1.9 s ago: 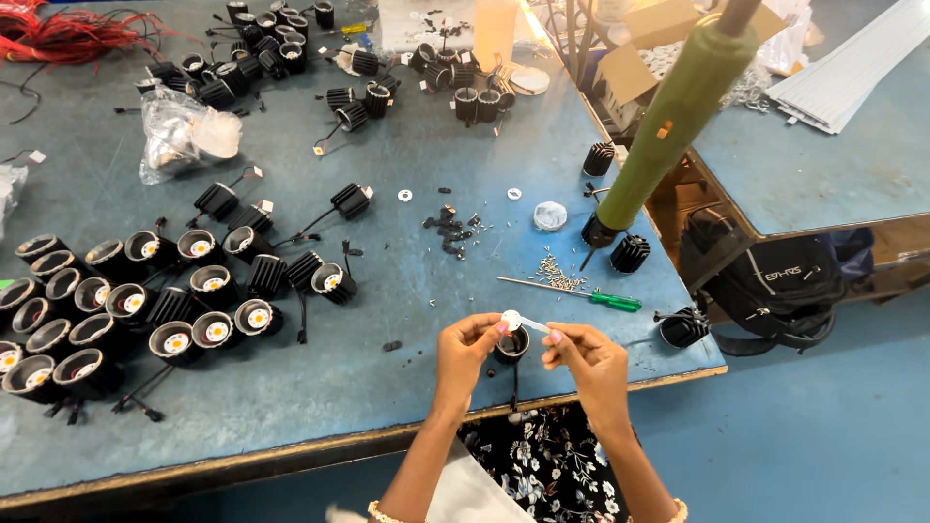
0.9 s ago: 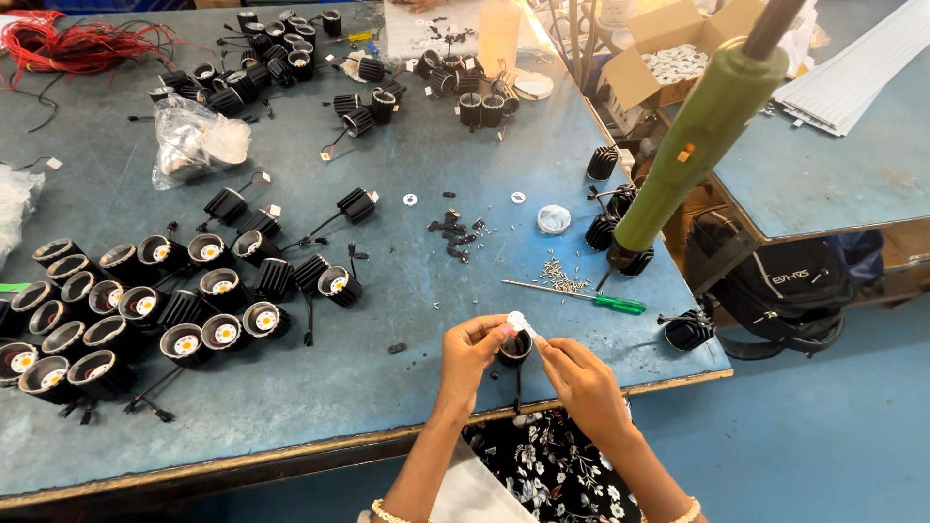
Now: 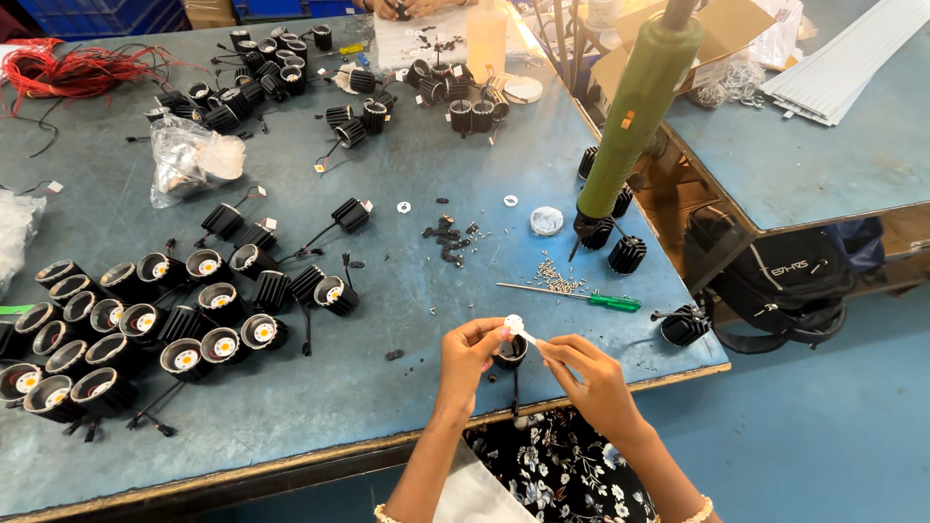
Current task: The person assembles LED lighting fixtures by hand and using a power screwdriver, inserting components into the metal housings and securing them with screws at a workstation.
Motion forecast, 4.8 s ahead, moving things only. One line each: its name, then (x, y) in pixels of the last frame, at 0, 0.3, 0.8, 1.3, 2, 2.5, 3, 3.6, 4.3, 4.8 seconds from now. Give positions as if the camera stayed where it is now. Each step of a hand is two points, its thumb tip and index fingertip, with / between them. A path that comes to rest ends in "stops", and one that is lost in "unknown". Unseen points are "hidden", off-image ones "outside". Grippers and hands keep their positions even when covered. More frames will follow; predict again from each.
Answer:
small white paste applicator stick: (530, 338) (534, 331) (532, 338) (534, 332) (568, 248) (556, 232) stops
left hand: (504, 330)/(510, 321) (505, 332)/(510, 323) (505, 331)/(511, 324) (502, 330)/(509, 324) (505, 331)/(513, 323) (503, 329)/(511, 324) (499, 334)/(507, 328) (501, 344)/(503, 324) (502, 343)/(499, 336) (499, 336)/(498, 339)
right hand: (546, 362)/(540, 343) (551, 354)/(546, 336) (549, 367)/(543, 345) (553, 356)/(550, 339) (585, 259)/(578, 258) (563, 242)/(569, 224) (532, 334)/(526, 315) (528, 334)/(520, 328) stops

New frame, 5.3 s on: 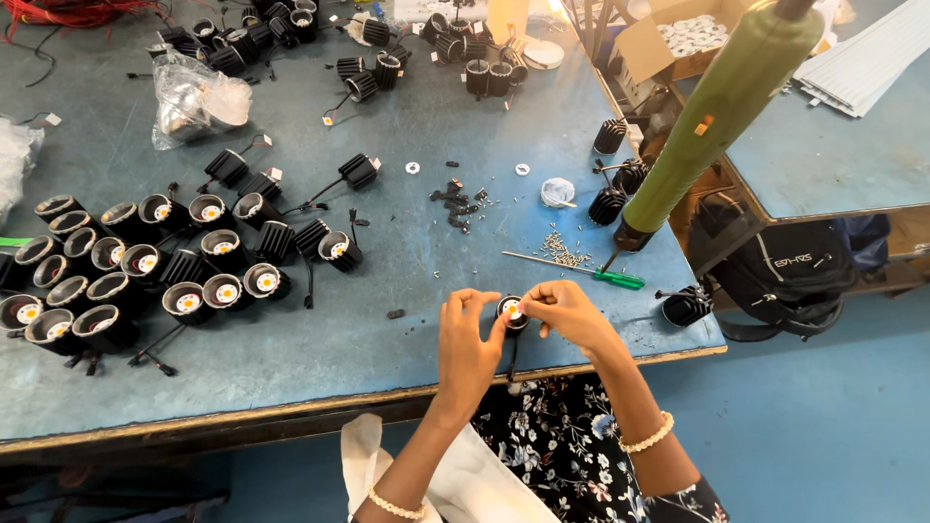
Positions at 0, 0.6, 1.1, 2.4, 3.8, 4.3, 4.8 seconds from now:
black finned lamp housing with cable: (511, 315) (511, 315) (514, 314) (511, 353) (492, 380) (482, 365) (484, 383)
round white LED module: (513, 311) (514, 313) (513, 312) (502, 350) (482, 373) (468, 360) (473, 383)
left hand: (509, 318)/(498, 302) (509, 338)/(513, 311) (519, 333)/(510, 312) (508, 382)/(492, 355) (485, 406)/(474, 383) (483, 383)/(466, 377) (491, 410)/(467, 404)
right hand: (522, 305)/(523, 314) (525, 305)/(530, 310) (534, 313)/(537, 312) (532, 384)/(537, 397) (527, 408)/(536, 428) (502, 394)/(508, 417) (514, 415)/(522, 424)

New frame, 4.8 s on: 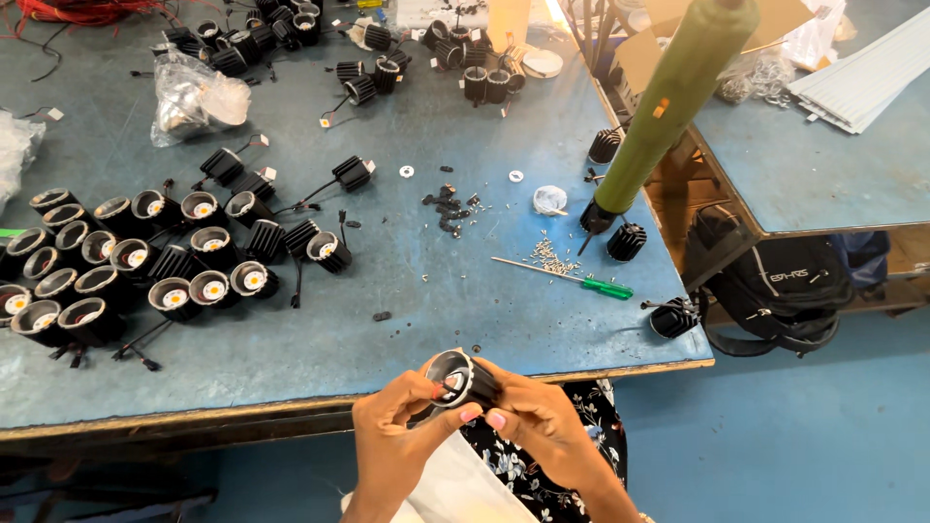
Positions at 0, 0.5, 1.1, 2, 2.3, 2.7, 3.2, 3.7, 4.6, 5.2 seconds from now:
black finned lamp housing with cable: (464, 382) (470, 356) (479, 348) (482, 381) (495, 376) (486, 392) (491, 396) (527, 404) (514, 400) (486, 386)
round white LED module: (453, 382) hidden hidden (472, 378) (489, 373) (480, 389) (488, 397) (522, 402) (510, 400) (480, 385)
left hand: (469, 409)/(446, 403) (465, 366)/(451, 368) (474, 350)/(463, 352) (488, 406)/(469, 386) (501, 405)/(477, 384) (496, 421)/(470, 401) (499, 430)/(479, 399) (521, 441)/(503, 397) (517, 439)/(496, 391) (491, 421)/(475, 401)
right hand: (492, 415)/(501, 425) (498, 385)/(496, 409) (499, 376)/(483, 367) (508, 416)/(504, 421) (515, 412)/(499, 422) (512, 432)/(498, 438) (518, 432)/(512, 439) (547, 429)/(533, 423) (543, 428)/(525, 420) (515, 420)/(515, 437)

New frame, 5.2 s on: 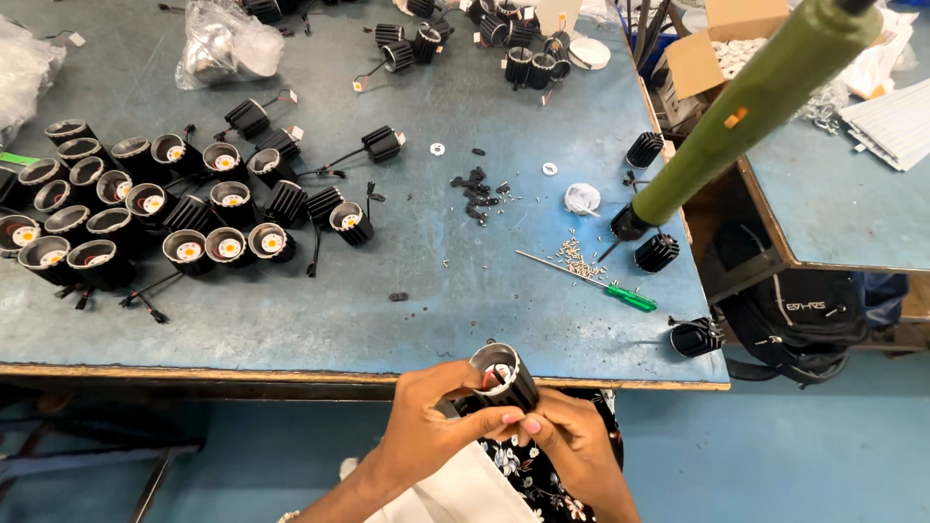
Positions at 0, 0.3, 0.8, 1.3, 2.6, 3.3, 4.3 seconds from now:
black finned lamp housing with cable: (504, 379) (498, 390) (511, 339) (510, 287) (525, 300) (529, 309) (531, 306)
left hand: (510, 417)/(494, 393) (511, 430)/(487, 397) (519, 346)/(498, 350) (520, 280)/(507, 285) (539, 303)/(512, 306) (540, 316)/(514, 313) (543, 316)/(521, 313)
right hand: (530, 417)/(524, 433) (526, 427)/(521, 440) (535, 365)/(534, 397) (531, 296)/(527, 323) (539, 323)/(532, 339) (539, 335)/(526, 350) (545, 329)/(541, 347)

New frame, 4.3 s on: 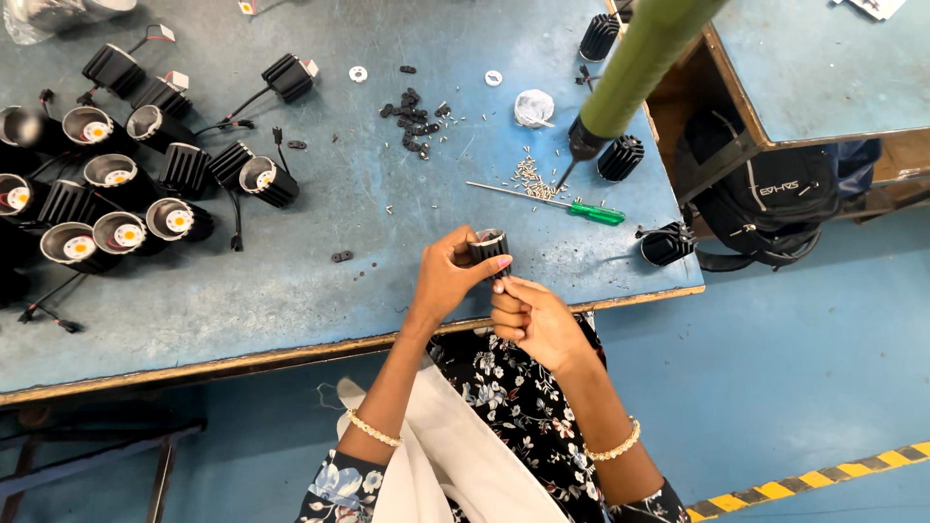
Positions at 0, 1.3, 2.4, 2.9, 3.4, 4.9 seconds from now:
black finned lamp housing with cable: (490, 253) (495, 263) (529, 327) (518, 338) (512, 352) (520, 316)
round white LED module: hidden hidden (522, 326) (514, 337) (508, 350) (518, 316)
left hand: (504, 261)/(480, 262) (511, 274)/(484, 272) (536, 359)/(525, 317) (510, 370)/(512, 333) (495, 381)/(502, 343) (527, 344)/(494, 290)
right hand: (509, 275)/(507, 295) (514, 295)/(506, 316) (530, 361)/(517, 369) (546, 361)/(525, 376) (557, 361)/(551, 389) (546, 301)/(524, 297)

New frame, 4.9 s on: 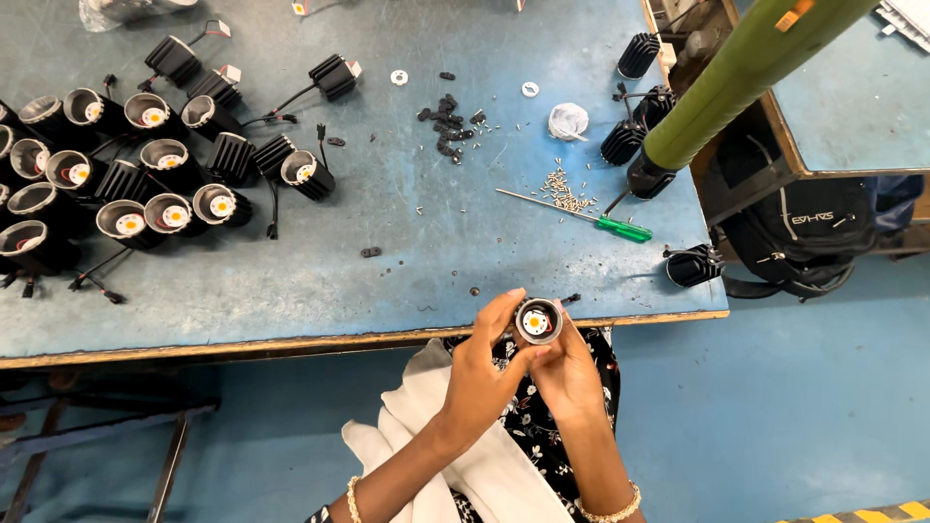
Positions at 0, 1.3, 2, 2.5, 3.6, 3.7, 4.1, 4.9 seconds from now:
black finned lamp housing with cable: (538, 323) (500, 338) (544, 356) (569, 386) (561, 373) (568, 379) (580, 392) (552, 357)
round white LED module: (535, 323) hidden hidden hidden hidden hidden hidden (549, 361)
left hand: (543, 351)/(514, 295) (498, 354)/(494, 301) (532, 379)/(545, 313) (551, 414)/(567, 337) (559, 392)/(561, 330) (559, 401)/(567, 333) (580, 411)/(580, 343) (555, 360)/(555, 313)
right hand: (564, 309)/(541, 304) (523, 307)/(517, 320) (580, 311)/(569, 321) (610, 327)/(592, 342) (608, 308)/(586, 325) (619, 314)/(595, 330) (640, 325)/(611, 342) (604, 289)/(581, 307)

